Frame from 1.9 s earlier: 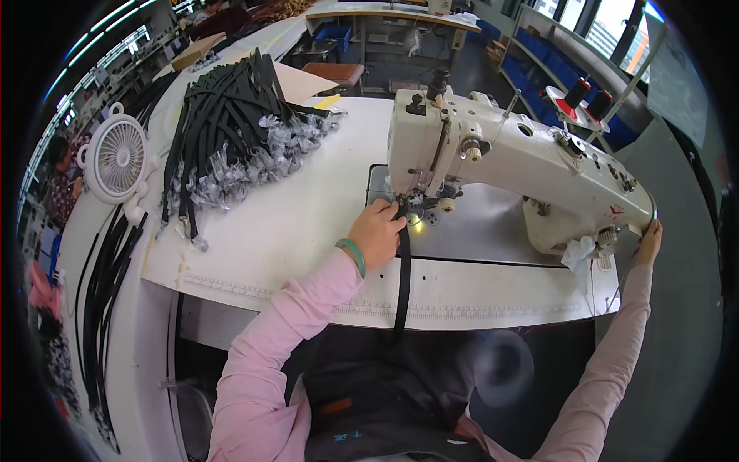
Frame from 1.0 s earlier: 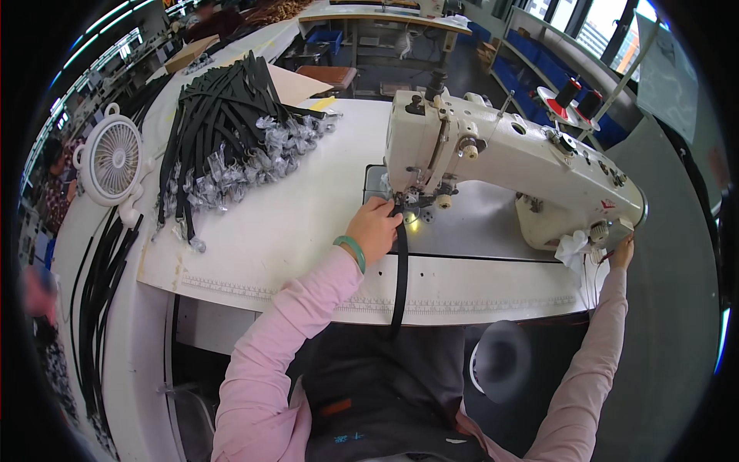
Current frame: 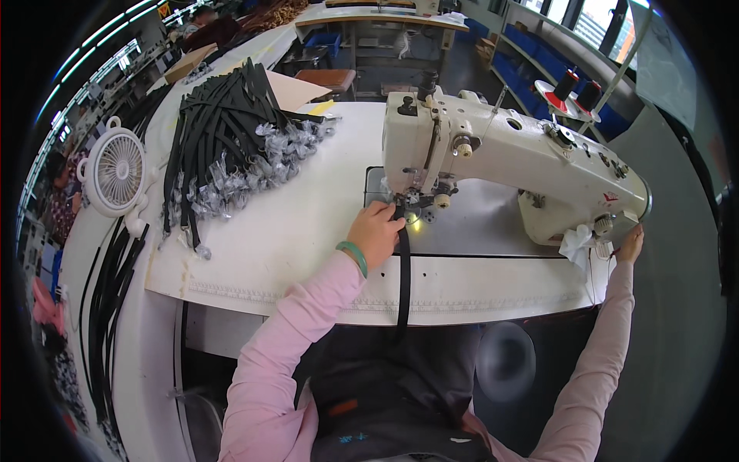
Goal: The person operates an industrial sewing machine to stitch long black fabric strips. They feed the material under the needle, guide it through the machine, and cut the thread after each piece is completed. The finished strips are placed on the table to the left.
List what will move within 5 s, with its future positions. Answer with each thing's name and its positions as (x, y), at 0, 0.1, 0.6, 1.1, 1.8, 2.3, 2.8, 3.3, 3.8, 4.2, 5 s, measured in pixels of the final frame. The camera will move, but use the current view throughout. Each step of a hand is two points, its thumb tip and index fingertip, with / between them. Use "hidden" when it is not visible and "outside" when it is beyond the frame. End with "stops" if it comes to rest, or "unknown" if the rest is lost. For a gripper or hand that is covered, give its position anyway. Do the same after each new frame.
black strap with wrapped clasp: hidden hidden hidden hidden hidden hidden hidden hidden (393, 165) (390, 120) (344, 162)
metal thread snips: hidden hidden hidden hidden hidden hidden (490, 293) (421, 301) (432, 290) (446, 280) (429, 288)
left hand: (394, 236)/(400, 223) (387, 236)/(394, 223) (386, 231)/(396, 219) (388, 228)/(400, 217) (392, 227)/(400, 220) (387, 236)/(393, 229) (389, 238)/(394, 229) (386, 234)/(395, 226) (390, 170)/(386, 146) (388, 141)/(377, 120) (357, 229)/(348, 198)
right hand: (638, 221)/(637, 219) (643, 203)/(643, 201) (645, 183)/(647, 186) (650, 188)/(648, 192) (650, 187)/(649, 187) (639, 222)/(635, 220) (474, 276)/(474, 263) (412, 300)/(398, 284) (418, 292)/(408, 268) (430, 271)/(419, 256) (389, 221)/(394, 214)

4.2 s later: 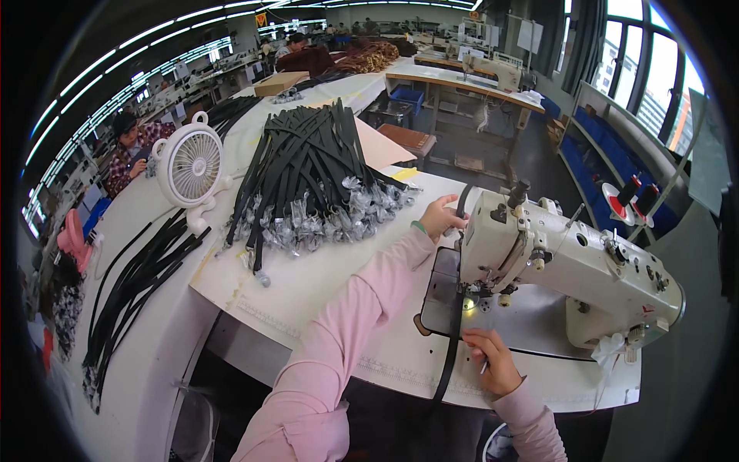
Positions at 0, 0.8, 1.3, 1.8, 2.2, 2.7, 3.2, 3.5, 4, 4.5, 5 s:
black strap with wrapped clasp: (450, 358) (442, 370) (444, 376) (447, 367) (446, 369) (439, 381) (437, 380) (437, 381) (438, 374) (449, 335) (453, 312)
black strap with wrapped clasp: (463, 201) (417, 237) (422, 235) (301, 159) (132, 271) hidden hidden hidden hidden hidden hidden
metal thread snips: (484, 366) (467, 370) (456, 373) (460, 368) (462, 368) (454, 372) stops
left hand: (458, 221)/(450, 197) (414, 303)/(412, 271) (413, 302)/(414, 267) (235, 192)/(240, 176) (72, 331)/(79, 315) (375, 326)/(384, 320) (440, 316)/(447, 307) (441, 325)/(450, 307) stops
right hand: (471, 355)/(465, 340) (445, 301)/(451, 296) (446, 360)/(443, 350) (452, 355)/(449, 346) (451, 354)/(447, 347) (451, 361)/(446, 352) (450, 365)/(445, 355) (451, 366)/(445, 357) (455, 368)/(446, 358) (450, 363)/(445, 355) (449, 364)/(445, 353)

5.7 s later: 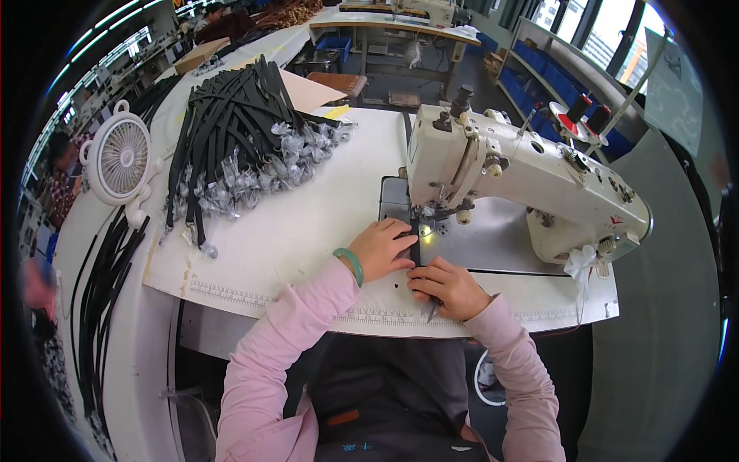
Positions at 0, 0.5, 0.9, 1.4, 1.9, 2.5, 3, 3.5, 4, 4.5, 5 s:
black strap with wrapped clasp: (415, 225) (414, 222) (409, 137) (409, 129) (413, 131) (364, 147) (353, 142) (354, 144) (345, 145) (350, 144) (355, 146)
metal thread snips: (432, 308) (433, 308) (463, 303) (465, 296) hidden hidden hidden hidden hidden hidden hidden
left hand: (407, 265)/(413, 239) (407, 261)/(411, 244) (405, 246)/(409, 239) (401, 213)/(404, 209) (404, 209)/(409, 206) (401, 223)/(394, 219) (401, 224)/(397, 220) (406, 221)/(402, 217) (398, 220)/(395, 216) (402, 219)/(399, 215) (406, 218)/(403, 215)
right hand: (424, 297)/(416, 284) (425, 293)/(423, 283) (454, 286)/(457, 278) (460, 280)/(462, 273) (658, 213)/(661, 211) (650, 235)/(645, 235) (644, 234)/(637, 231) (648, 240)/(642, 239) (645, 229)/(638, 229) (649, 222)/(641, 230) (654, 228)/(646, 232)

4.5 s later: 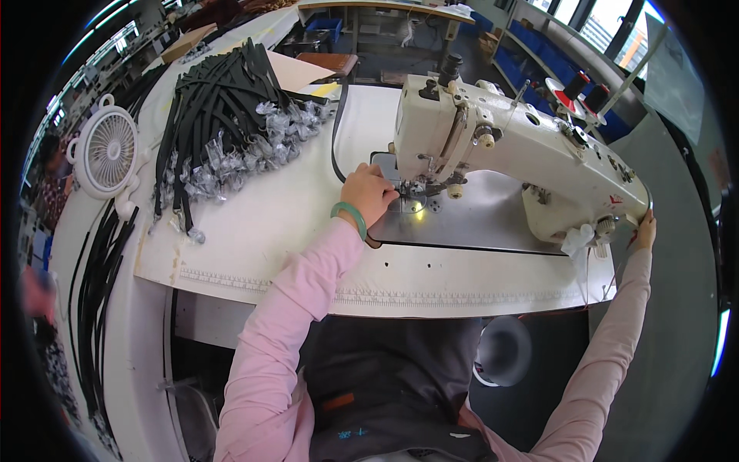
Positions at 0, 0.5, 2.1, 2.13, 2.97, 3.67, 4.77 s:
black strap with wrapped clasp: (337, 121) (342, 123) (344, 258) (345, 262) (411, 308) (410, 290) (408, 281)
metal thread snips: hidden hidden (458, 274) (455, 273) (421, 289) stops
left hand: (393, 196)/(390, 193) (396, 196)/(393, 193) (404, 292)/(403, 290) (405, 298)/(404, 296) (386, 362)/(380, 355) (391, 254)/(406, 237) (398, 246)/(399, 218)
right hand: (648, 206)/(640, 213) (653, 211)/(645, 216) (466, 271)/(460, 258) (458, 269)/(451, 255) (416, 281)/(410, 273) (416, 287)/(410, 278) (414, 288)/(408, 275)

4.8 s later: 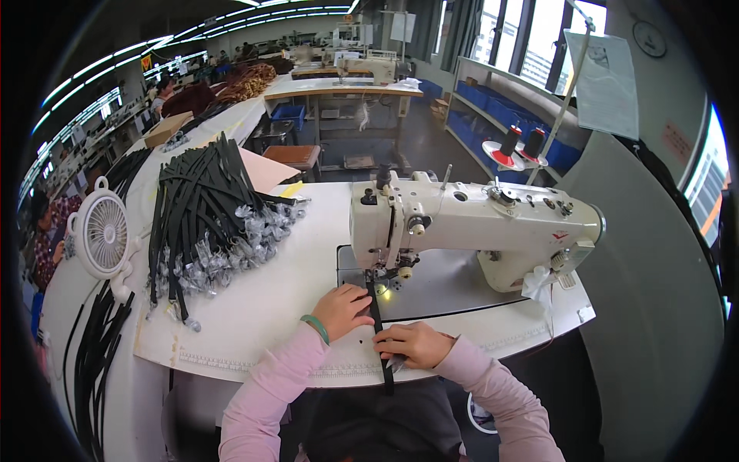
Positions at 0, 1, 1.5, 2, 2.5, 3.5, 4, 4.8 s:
black strap with wrapped clasp: (383, 352) (382, 332) (379, 320) (375, 303) (373, 294) (369, 278) stops
left hand: (371, 324)/(369, 300) (372, 324)/(369, 299) (374, 323)/(369, 300) (372, 324)/(370, 299) (372, 321)/(371, 300) (377, 307)/(373, 296) (367, 303)/(375, 293) (363, 304)/(368, 294)
right hand: (390, 357)/(382, 347) (392, 359)/(383, 349) (390, 356)/(384, 347) (391, 355)/(383, 347) (408, 354)/(388, 342) (473, 293)/(468, 286) (611, 212)/(609, 212) (599, 226)/(594, 227)

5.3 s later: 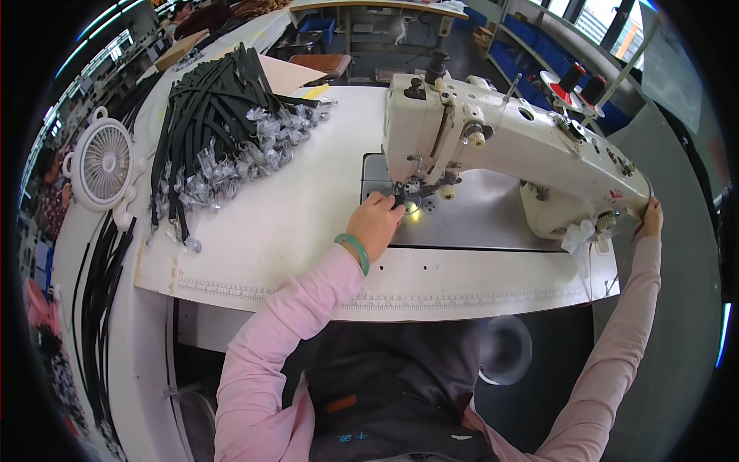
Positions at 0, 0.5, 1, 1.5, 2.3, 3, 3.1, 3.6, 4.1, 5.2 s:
black strap with wrapped clasp: (398, 193) (393, 194) (389, 193) (392, 194) (388, 192) (391, 193) (388, 192) (389, 192) (374, 124) (361, 124)
left hand: (393, 219)/(399, 211) (387, 218)/(391, 212) (383, 218)/(389, 210) (387, 216)/(391, 210) (382, 213)/(386, 207) (384, 216)/(386, 214) (381, 217)/(384, 213) (383, 214)/(385, 211) (370, 178)/(369, 174) (298, 294)/(298, 297)
right hand: (653, 194)/(648, 197) (644, 200)/(641, 199) (640, 192)/(634, 198) (639, 209)/(631, 203) (640, 200)/(632, 199) (634, 207)/(627, 206) (638, 199)/(632, 197) (637, 213)/(631, 209) (651, 186)/(649, 190) (434, 297)/(418, 283)

